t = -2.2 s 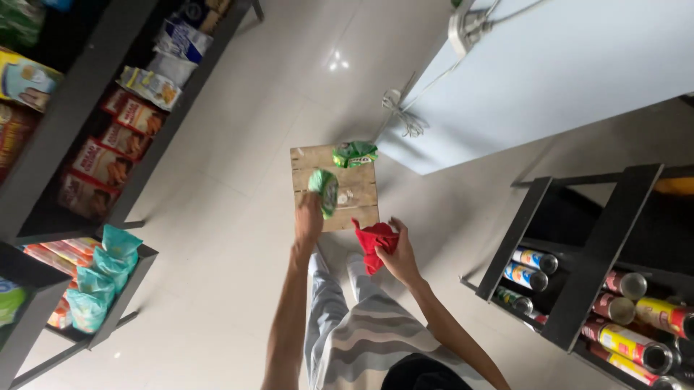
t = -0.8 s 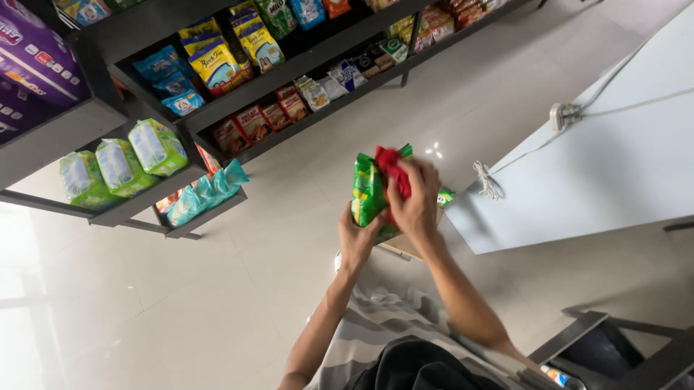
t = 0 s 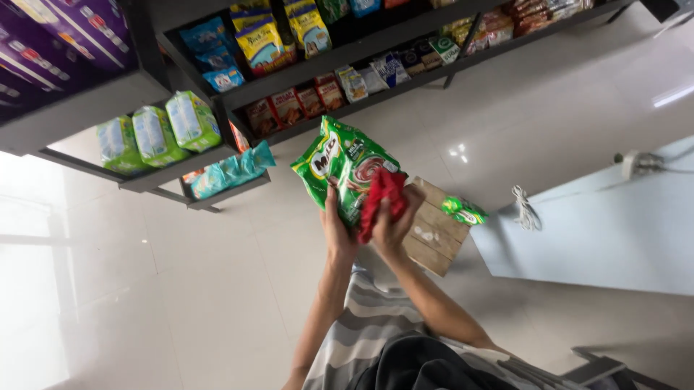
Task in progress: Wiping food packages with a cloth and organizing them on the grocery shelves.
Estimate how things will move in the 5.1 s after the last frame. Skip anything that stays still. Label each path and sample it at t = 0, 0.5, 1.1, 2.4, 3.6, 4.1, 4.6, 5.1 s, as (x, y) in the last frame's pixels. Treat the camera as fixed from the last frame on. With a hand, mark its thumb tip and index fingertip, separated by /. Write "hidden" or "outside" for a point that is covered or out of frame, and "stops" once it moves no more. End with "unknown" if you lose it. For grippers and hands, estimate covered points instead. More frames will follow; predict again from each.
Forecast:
red cloth: (382, 200) (390, 155) (375, 76) (373, 81) (495, 289) (498, 241) (455, 195) (401, 104)
green Milo packet: (345, 170) (332, 116) (348, 38) (344, 2) stops
green Milo packet: (463, 210) (463, 210) (463, 210) (463, 210) (476, 210) (461, 207) (416, 200) (366, 126)
left hand: (330, 188)/(338, 175) (300, 129)/(311, 122) (336, 50)/(319, 33) (350, 78)/(338, 66) (460, 217)/(466, 203) (440, 209)/(450, 202) (413, 217)/(379, 159) (383, 151)/(357, 134)
right hand: (378, 201)/(394, 188) (376, 106)/(363, 103) (359, 61)/(366, 41) (362, 74)/(373, 56) (494, 274)/(510, 273) (478, 235)/(480, 201) (436, 188)/(432, 177) (388, 138)/(417, 76)

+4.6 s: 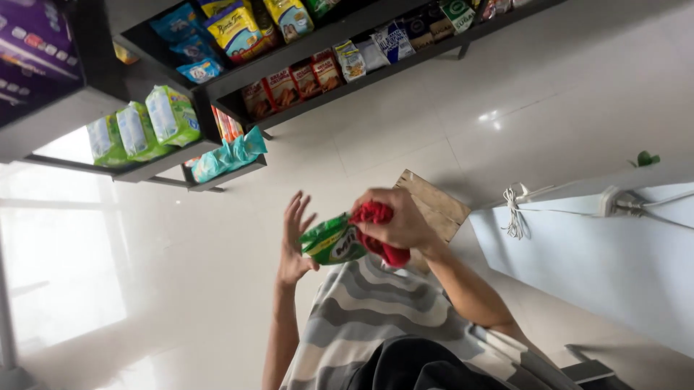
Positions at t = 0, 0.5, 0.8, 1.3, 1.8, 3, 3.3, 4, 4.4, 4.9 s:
red cloth: (380, 233) (296, 160) (254, 164) (241, 205) (251, 227) (346, 179) (345, 161) (355, 3) (362, 4) outside
green Milo packet: (334, 241) (285, 160) (270, 185) (240, 177) (241, 183) (247, 188) (281, 124) outside outside outside
left hand: (317, 266)/(299, 198) (309, 185)/(289, 163) (295, 199)/(284, 170) (254, 204)/(248, 188) (243, 209)/(239, 194) (266, 193)/(251, 166) (299, 138)/(268, 102) outside (340, 2)/outside outside
right hand: (362, 225)/(358, 213) (288, 191)/(308, 133) (254, 174)/(243, 148) (244, 207)/(234, 184) (254, 245)/(248, 225) (340, 164)/(341, 146) (321, 152)/(337, 121) outside outside outside

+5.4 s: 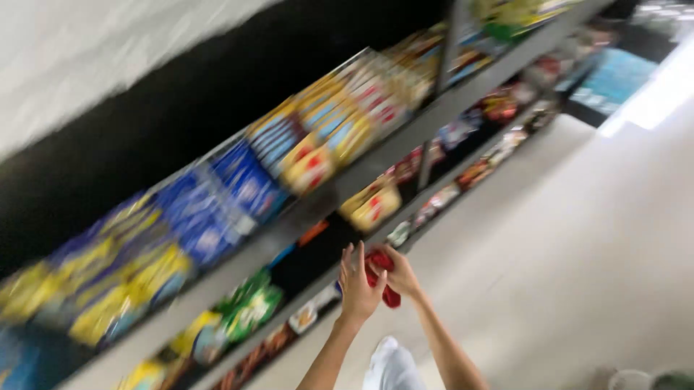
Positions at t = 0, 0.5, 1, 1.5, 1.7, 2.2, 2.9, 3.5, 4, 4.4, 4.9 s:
red cloth: (382, 277) (613, 272) outside outside outside outside outside outside outside outside outside
left hand: (384, 272)/(356, 241) (591, 247)/(587, 214) outside outside outside outside outside outside outside outside outside
right hand: (371, 263)/(372, 252) (613, 250)/(628, 238) outside outside outside outside outside outside outside outside outside

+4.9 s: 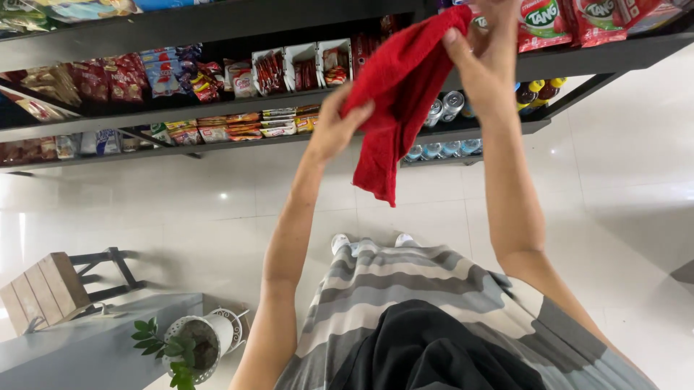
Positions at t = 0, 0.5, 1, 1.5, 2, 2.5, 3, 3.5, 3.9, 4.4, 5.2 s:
red cloth: (399, 97) (340, 125) (364, 170) (350, 144) (345, 135) (349, 161) (333, 148) (347, 158) (343, 156) (347, 168) (369, 166)
left hand: (376, 107)/(379, 93) (303, 105)/(338, 95) (328, 163)/(315, 146) (312, 157)/(307, 134) (321, 118)/(316, 122) (341, 150)/(337, 133) (327, 140)/(323, 119) (332, 151)/(330, 137) (339, 172)/(332, 138) (335, 165)/(331, 145) (347, 179)/(356, 149)
right hand: (436, 43)/outside (390, 98)/(393, 99) (383, 159)/(390, 112) (400, 127)/(397, 115) (384, 124)/(384, 128) (365, 158)/(361, 102) (349, 150)/(351, 100) (369, 126)/(362, 126) (356, 169)/(359, 135) (355, 166)/(353, 126) (385, 138)/(376, 135)

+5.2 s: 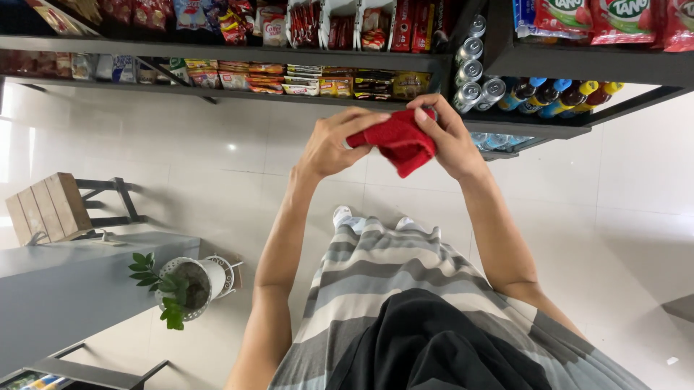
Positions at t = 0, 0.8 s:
red cloth: (398, 140) (366, 121)
left hand: (372, 150)/(389, 119) (364, 144)/(362, 110)
right hand: (421, 112)/(411, 108) (383, 129)/(383, 116)

